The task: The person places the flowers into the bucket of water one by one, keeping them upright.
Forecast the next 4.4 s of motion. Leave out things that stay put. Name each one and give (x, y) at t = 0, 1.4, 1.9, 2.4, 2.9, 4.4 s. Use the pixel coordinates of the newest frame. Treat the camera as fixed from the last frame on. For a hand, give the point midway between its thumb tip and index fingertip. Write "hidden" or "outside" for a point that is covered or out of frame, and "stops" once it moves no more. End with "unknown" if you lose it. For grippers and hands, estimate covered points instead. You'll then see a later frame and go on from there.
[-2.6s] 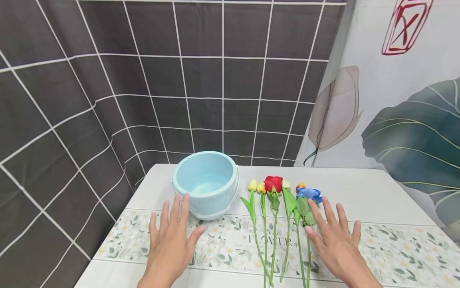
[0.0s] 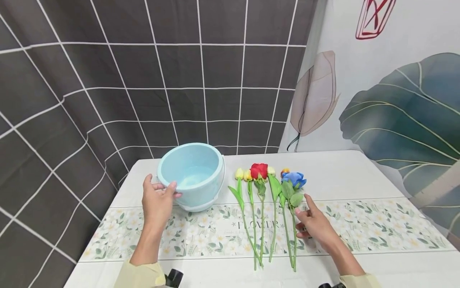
blue rose: (293, 205) (292, 206) (294, 204) (296, 194) (298, 186) (301, 160)
right hand: (305, 203) (300, 212) (300, 210) (300, 205) (301, 199) (300, 175)

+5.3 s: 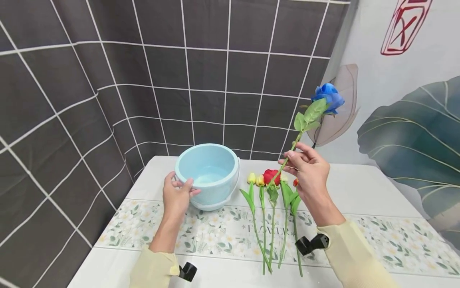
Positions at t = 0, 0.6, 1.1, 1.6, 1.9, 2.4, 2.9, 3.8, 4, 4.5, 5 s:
blue rose: (301, 134) (280, 123) (271, 122) (259, 121) (250, 123) (244, 121) (231, 129) (213, 141) (211, 147) (213, 155) (213, 155)
right hand: (295, 148) (272, 137) (264, 133) (253, 132) (243, 137) (239, 135) (228, 144) (214, 160) (213, 161) (224, 152) (250, 146)

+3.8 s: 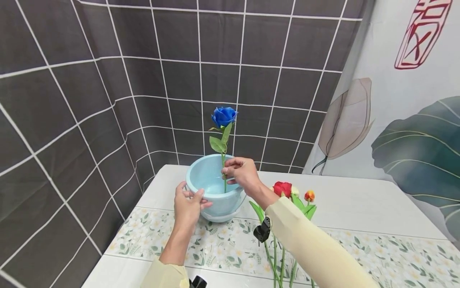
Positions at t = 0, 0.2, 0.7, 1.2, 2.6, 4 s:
blue rose: (224, 150) (222, 156) (223, 164) stops
right hand: (225, 169) (224, 170) (235, 161) (261, 156) (333, 198) (318, 228)

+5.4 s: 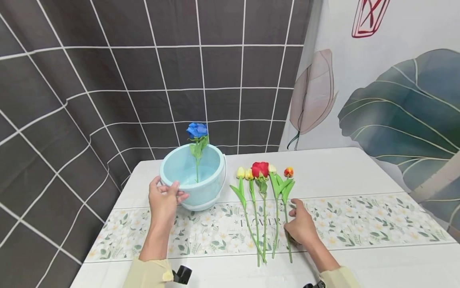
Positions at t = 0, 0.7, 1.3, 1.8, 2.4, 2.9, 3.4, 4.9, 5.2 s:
orange-yellow tulip: (286, 210) (286, 208) (291, 200) (293, 188) (292, 173) (287, 154) (276, 141) (225, 123) (219, 127)
right hand: (295, 215) (293, 210) (295, 205) (296, 197) (291, 183) (284, 166) (272, 154) (219, 137) (214, 143)

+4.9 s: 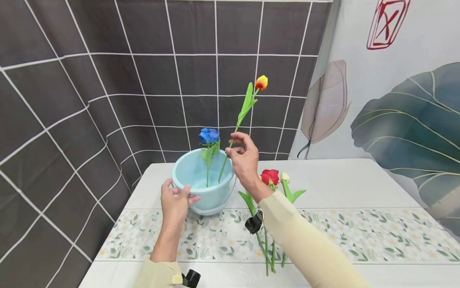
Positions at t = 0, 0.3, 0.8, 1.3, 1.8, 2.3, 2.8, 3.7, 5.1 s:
orange-yellow tulip: (237, 128) (231, 132) (220, 140) (213, 153) (222, 158) (220, 163) stops
right hand: (231, 142) (226, 148) (219, 164) (209, 174) (208, 167) (240, 151) (292, 174) (307, 207) (292, 217)

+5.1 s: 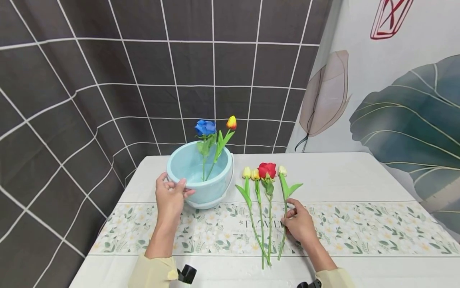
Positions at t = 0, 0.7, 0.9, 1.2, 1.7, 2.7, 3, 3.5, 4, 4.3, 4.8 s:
white tulip: (285, 204) (286, 205) (287, 199) (288, 186) (276, 152) (254, 125) (249, 127) (227, 135) (225, 153) (225, 153) (221, 157)
right hand: (288, 211) (288, 205) (289, 201) (286, 189) (271, 162) (243, 139) (236, 142) (220, 154) (213, 165) (214, 159) (252, 158)

